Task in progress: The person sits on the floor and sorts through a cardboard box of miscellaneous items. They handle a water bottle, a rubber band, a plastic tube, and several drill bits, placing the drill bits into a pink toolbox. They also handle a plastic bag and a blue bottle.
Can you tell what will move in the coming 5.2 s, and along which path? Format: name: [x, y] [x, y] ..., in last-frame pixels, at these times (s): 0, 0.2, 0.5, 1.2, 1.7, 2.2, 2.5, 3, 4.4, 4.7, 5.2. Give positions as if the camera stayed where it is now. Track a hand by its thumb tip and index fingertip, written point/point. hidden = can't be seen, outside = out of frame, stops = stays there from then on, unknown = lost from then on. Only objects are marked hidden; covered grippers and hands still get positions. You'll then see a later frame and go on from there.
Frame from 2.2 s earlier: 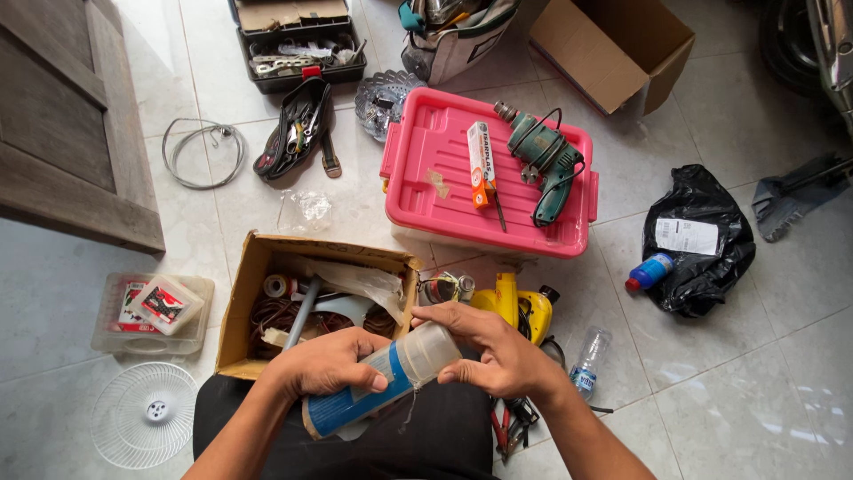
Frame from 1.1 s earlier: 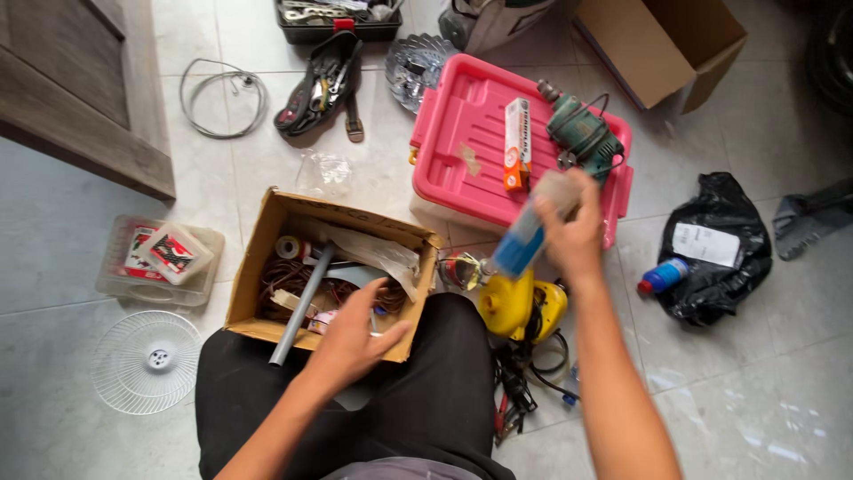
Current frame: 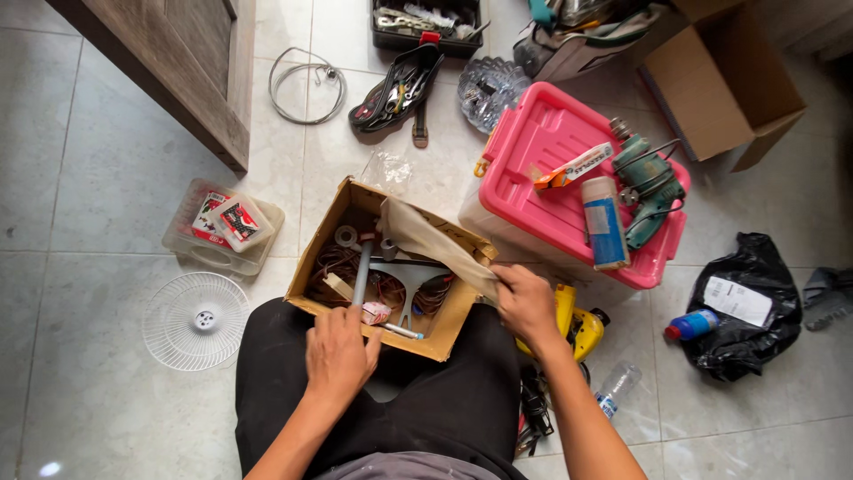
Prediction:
cardboard box of odds and ends: [391, 271] [383, 282] [383, 282] [383, 282] [394, 265] [394, 248] stops
long translucent plastic bag: [437, 245] [446, 255] [460, 304] [471, 297] [459, 230] [386, 315] [382, 324] [376, 326] [274, 346] [319, 317] [392, 238]
small blue bottle cap: hidden hidden hidden hidden hidden hidden hidden hidden hidden [451, 287] [545, 269]
left hand: [380, 331]/[359, 306] [432, 311]/[431, 307] [440, 282]/[448, 269] [437, 332]/[437, 324] [376, 313]/[355, 307] [372, 287]/[373, 297] [361, 294]/[361, 304] [355, 299]/[355, 304] [251, 305]/[260, 298] [304, 283]/[308, 287] [416, 276]/[375, 238]
right hand: [501, 281]/[491, 268] [535, 316]/[525, 306] [537, 371]/[528, 350] [558, 354]/[548, 332] [538, 256]/[526, 237] [429, 343]/[420, 324] [438, 260]/[444, 247] [429, 260]/[433, 235] [423, 285]/[427, 289] [460, 282]/[457, 276] [540, 277]/[550, 259]

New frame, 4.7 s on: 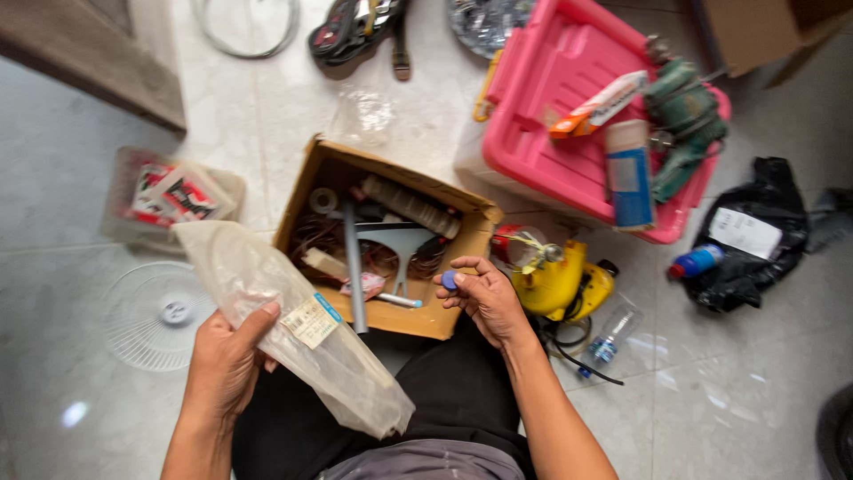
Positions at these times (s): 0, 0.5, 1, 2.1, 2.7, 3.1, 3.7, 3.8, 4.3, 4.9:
long translucent plastic bag: [296, 324] [369, 218] stops
small blue bottle cap: [449, 280] [558, 255] [547, 252] [547, 254] [550, 250] [555, 254] [542, 252] stops
clear bottle with red label: [522, 248] [522, 248] [498, 240] [500, 241] [507, 238] [505, 239] [488, 238] [486, 240] hidden hidden
left hand: [272, 302]/[277, 301] [411, 281]/[356, 239] [535, 262]/[540, 236] [545, 263]/[551, 244] [534, 258]/[547, 237] [543, 262]/[555, 242] [531, 260]/[545, 240] [533, 262]/[545, 241] [543, 267]/[552, 244] [541, 265]/[551, 243]
right hand: [460, 275]/[455, 265] [552, 264]/[565, 243] [545, 261]/[552, 241] [538, 257]/[557, 246] [545, 255]/[559, 245] [545, 251]/[562, 256] [544, 262]/[550, 252] [540, 261]/[547, 254] [540, 249]/[543, 258] [538, 261]/[548, 255]

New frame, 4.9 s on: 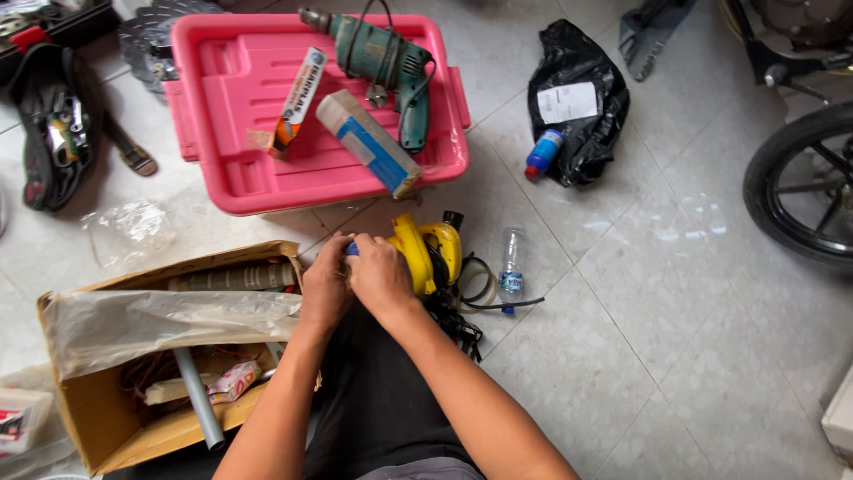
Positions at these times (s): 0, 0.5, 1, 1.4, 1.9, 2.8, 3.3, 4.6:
small blue bottle cap: [352, 248] [351, 249] [378, 237] [533, 204] hidden hidden hidden hidden
blue plastic bottle: [544, 152] [544, 152] [544, 152] [544, 152] [552, 147] [366, 302] [239, 425] [186, 423]
red bottle cap: [532, 172] [532, 172] [532, 172] [532, 172] [540, 170] [434, 296] [314, 362] [228, 362]
left hand: [356, 259]/[349, 235] [355, 257]/[349, 236] [358, 258]/[344, 235] [378, 263]/[328, 214] [308, 311]/[294, 278] [327, 370]/[273, 297] [232, 465]/[161, 429] [197, 457]/[180, 426]
right hand: [349, 258]/[357, 247] [350, 258]/[354, 244] [368, 245]/[377, 234] [536, 196]/[530, 191] [528, 163]/[533, 178] [439, 293]/[437, 310] [310, 361]/[333, 375] [244, 378]/[218, 339]

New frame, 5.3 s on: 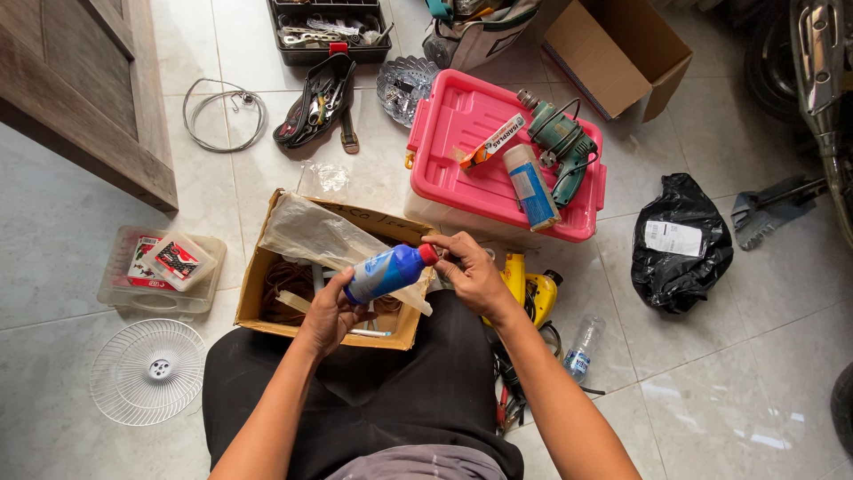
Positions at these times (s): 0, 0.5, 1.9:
blue plastic bottle: [386, 273] [386, 276] [363, 268]
red bottle cap: [428, 253] [429, 257] [488, 252]
left hand: [346, 272]/[369, 280] [346, 270]/[366, 279] [325, 273]/[344, 275]
right hand: [437, 266]/[426, 240] [427, 261]/[429, 250] [481, 262]/[491, 240]

